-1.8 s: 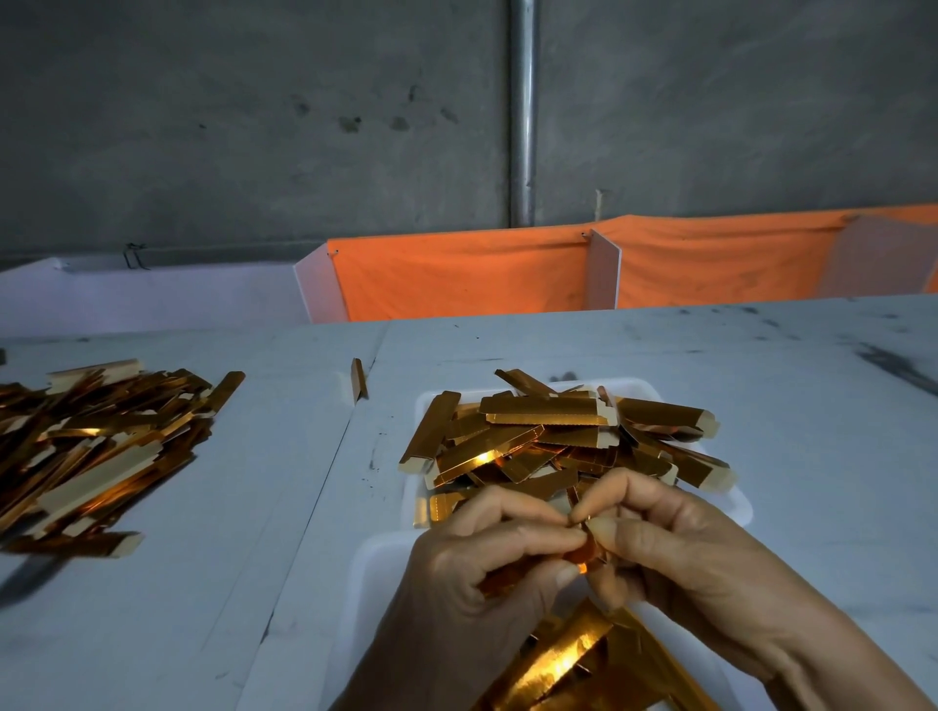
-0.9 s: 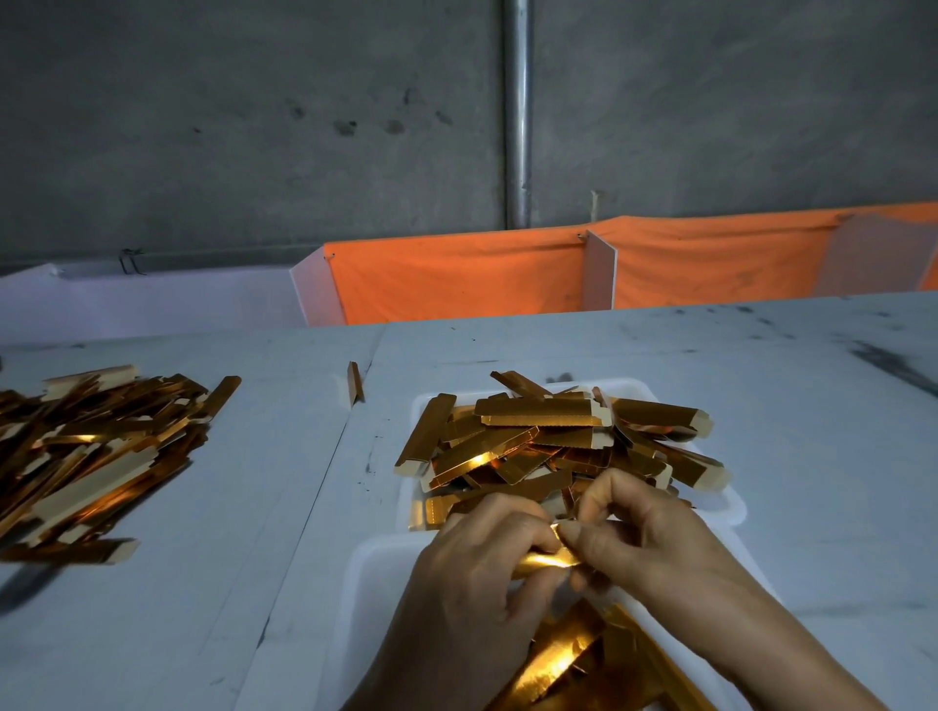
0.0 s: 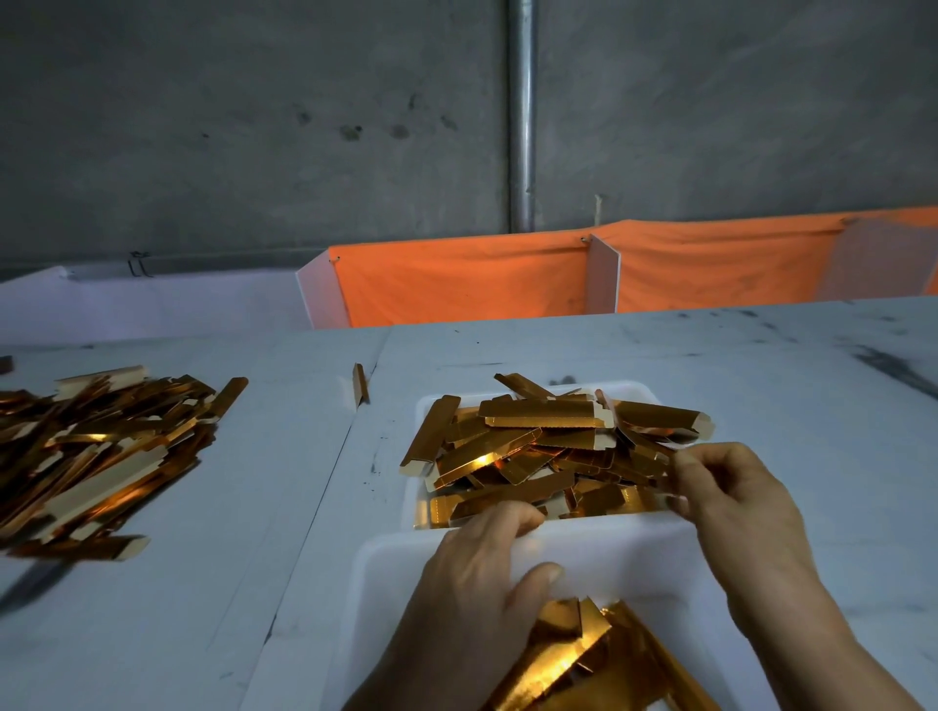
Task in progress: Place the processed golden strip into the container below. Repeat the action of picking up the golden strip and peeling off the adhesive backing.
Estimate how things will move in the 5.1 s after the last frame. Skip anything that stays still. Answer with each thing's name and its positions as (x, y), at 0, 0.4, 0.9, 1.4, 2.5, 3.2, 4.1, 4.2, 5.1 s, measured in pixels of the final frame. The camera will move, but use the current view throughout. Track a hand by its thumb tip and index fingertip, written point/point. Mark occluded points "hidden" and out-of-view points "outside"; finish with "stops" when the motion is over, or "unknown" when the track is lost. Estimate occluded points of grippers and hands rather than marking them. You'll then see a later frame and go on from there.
golden foil strip: (514, 495) (514, 495) (524, 479) (552, 494) (549, 507) (551, 526) (558, 534) (563, 534) (550, 564)
left hand: (564, 545)/(557, 492) (542, 570)/(554, 544) (526, 553)/(540, 533) (532, 522)/(534, 466) (552, 530)/(526, 470) (592, 533)/(568, 485) (580, 544)/(580, 509) (573, 533)/(585, 528) (547, 513)/(561, 475)
right hand: (680, 447)/(671, 458) (591, 472)/(577, 429) (575, 454)/(564, 439) (615, 467)/(611, 434) (583, 499)/(560, 465) (597, 476)/(585, 471) (589, 496)/(572, 499) (589, 492)/(572, 498) (566, 509)/(552, 515)

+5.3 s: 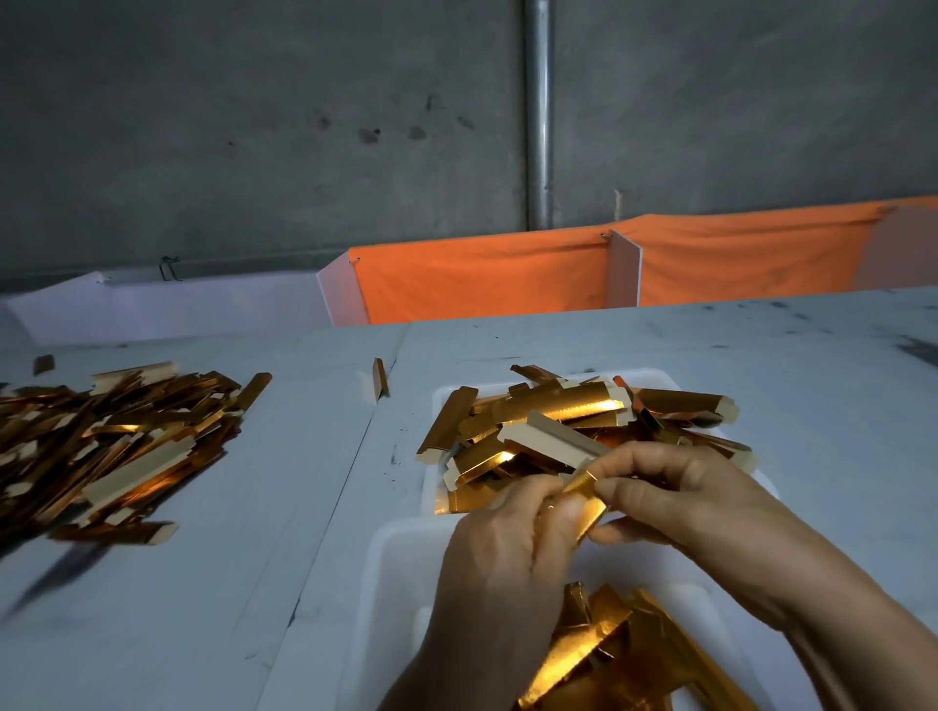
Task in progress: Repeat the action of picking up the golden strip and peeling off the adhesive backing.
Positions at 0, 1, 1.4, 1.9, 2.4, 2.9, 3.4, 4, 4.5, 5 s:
golden foil strip: (575, 517) (538, 520) (539, 529) (537, 526) (539, 528) (543, 534) (539, 527) (561, 520) (565, 472) (572, 515)
left hand: (608, 502)/(599, 462) (587, 544)/(572, 464) (605, 556)/(597, 494) (599, 550)/(591, 498) (602, 561)/(588, 485) (600, 557)/(590, 508) (597, 558)/(586, 490) (610, 546)/(603, 486) (579, 491)/(523, 433) (574, 493)/(587, 465)
right hand: (592, 483)/(572, 491) (599, 501)/(589, 480) (574, 518)/(583, 523) (583, 510)/(568, 498) (590, 527)/(576, 506) (576, 524)/(569, 505) (585, 499)/(575, 499) (583, 473)/(535, 524) (578, 529)/(575, 499) (595, 452)/(577, 478)

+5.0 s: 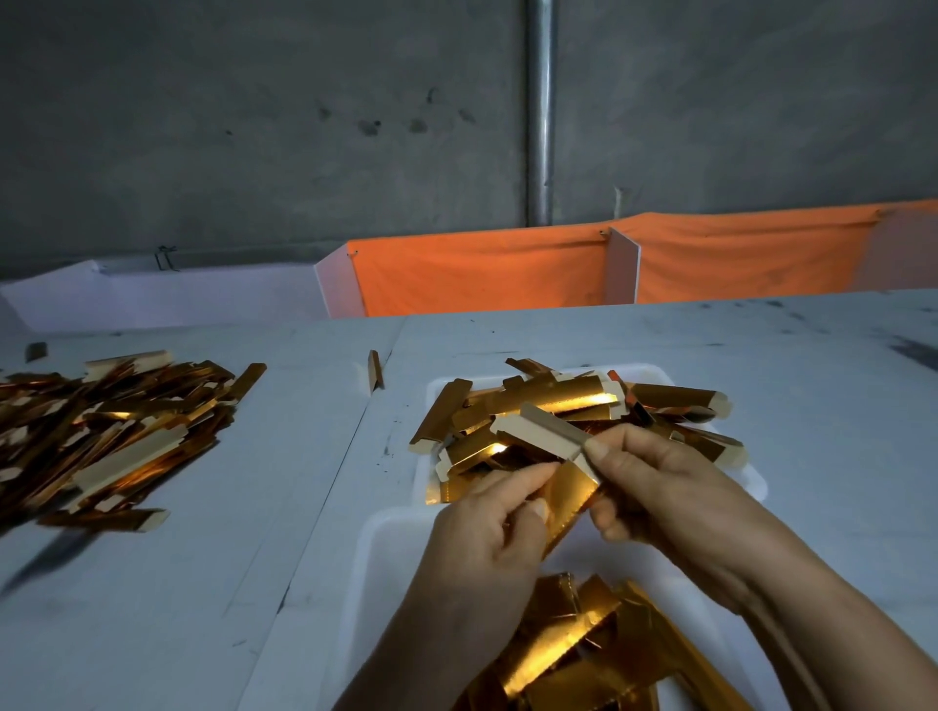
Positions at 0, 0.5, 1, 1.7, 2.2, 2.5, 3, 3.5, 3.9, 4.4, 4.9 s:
golden foil strip: (561, 504) (547, 500) (539, 498) (535, 510) (540, 518) (539, 515) (547, 519) (537, 511) (533, 511) (549, 652) (549, 652)
left hand: (564, 482)/(577, 454) (569, 515)/(573, 453) (565, 512)/(557, 438) (566, 518)/(559, 471) (569, 529)/(569, 495) (568, 526)/(567, 500) (568, 526)/(586, 519) (568, 523)/(580, 488) (567, 522)/(578, 489) (587, 553)/(580, 557) (585, 557)/(588, 550)
right hand: (586, 443)/(568, 469) (582, 475)/(576, 474) (578, 490)/(570, 471) (586, 485)/(561, 476) (580, 506)/(570, 491) (586, 505)/(568, 488) (578, 503)/(561, 493) (583, 479)/(559, 475) (578, 486)/(564, 486) (650, 431)/(640, 435) (623, 433)/(625, 422)

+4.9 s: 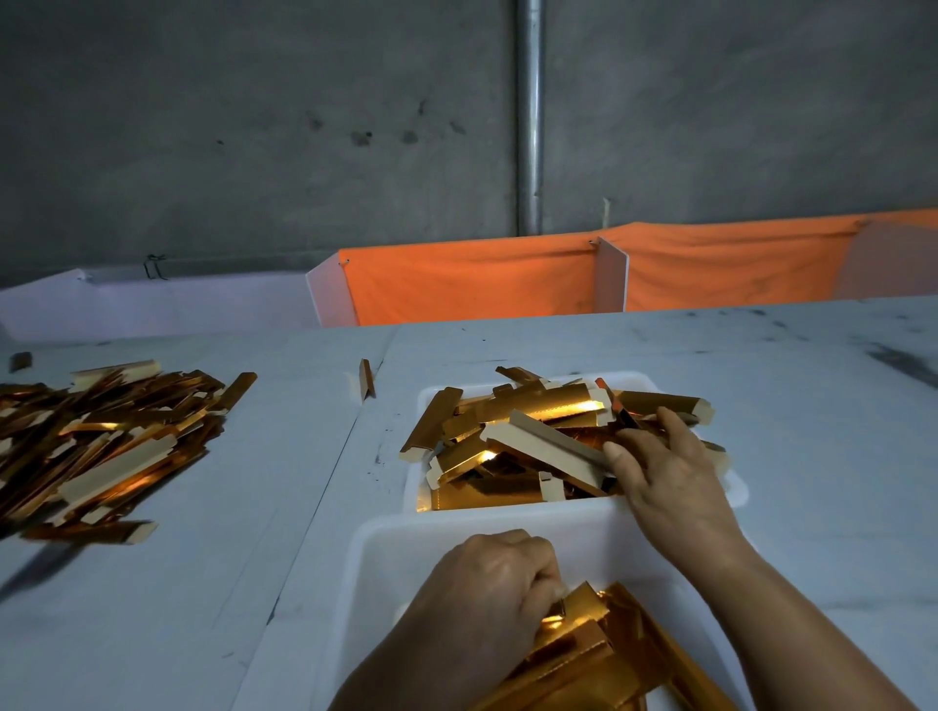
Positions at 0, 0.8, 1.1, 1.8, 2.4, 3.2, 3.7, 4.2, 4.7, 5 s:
golden foil strip: (639, 438) (553, 408) (530, 445) (530, 492) (528, 494) (527, 515) stops
left hand: (571, 562)/(575, 555) (536, 500)/(516, 439) (525, 461)/(480, 487) (545, 489)/(536, 429) (546, 498)/(532, 434) (551, 515)/(540, 446) (547, 518)/(539, 448) (558, 529)/(552, 455) (556, 527)/(552, 470) (551, 525)/(549, 462)
right hand: (609, 440)/(611, 428) (658, 404)/(628, 401) (630, 418)/(603, 427) (580, 458)/(555, 477) (583, 488)/(547, 451) (559, 490)/(563, 503) (569, 492)/(552, 479) (556, 511)/(558, 500) (570, 496)/(553, 486) (565, 507)/(549, 492)

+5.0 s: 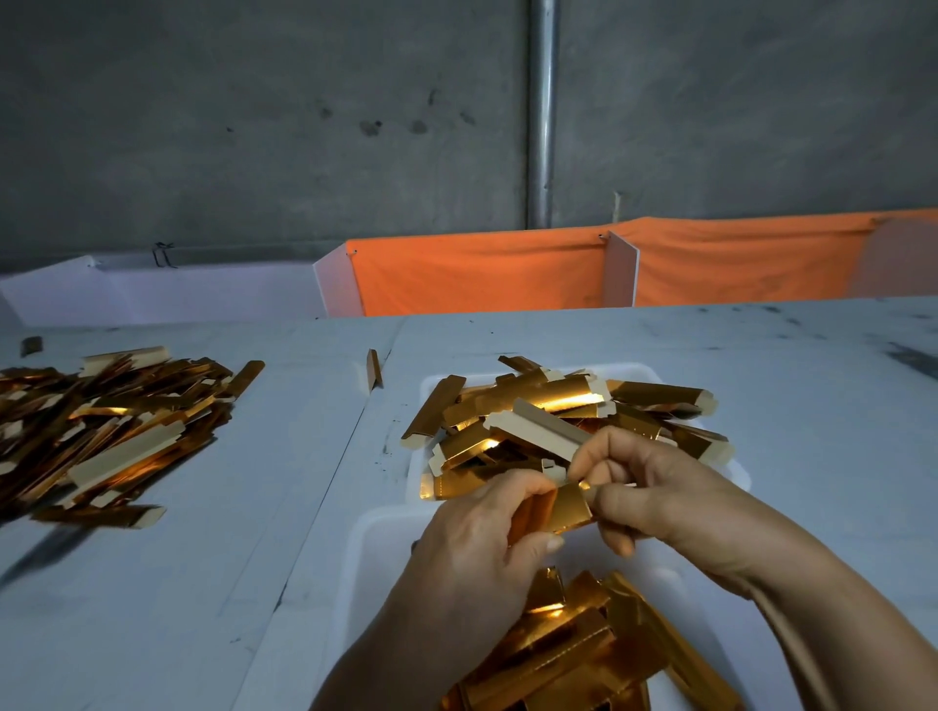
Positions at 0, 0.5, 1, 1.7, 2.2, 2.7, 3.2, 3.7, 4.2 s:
golden foil strip: (542, 513) (537, 519) (540, 502) (559, 499) (568, 504) (551, 501) (565, 506) (570, 499) (558, 470)
left hand: (566, 518)/(564, 454) (568, 515)/(572, 455) (576, 515)/(581, 472) (571, 523)/(582, 489) (574, 528)/(602, 496) (585, 522)/(564, 435) (623, 554)/(602, 435) (598, 538)/(589, 479) (582, 528)/(589, 493)
right hand: (579, 501)/(563, 485) (575, 513)/(571, 491) (588, 463)/(559, 463) (584, 458)/(565, 476) (591, 473)/(588, 490) (604, 417)/(554, 482) (586, 494)/(529, 492) (592, 496)/(527, 474) (600, 511)/(535, 477)

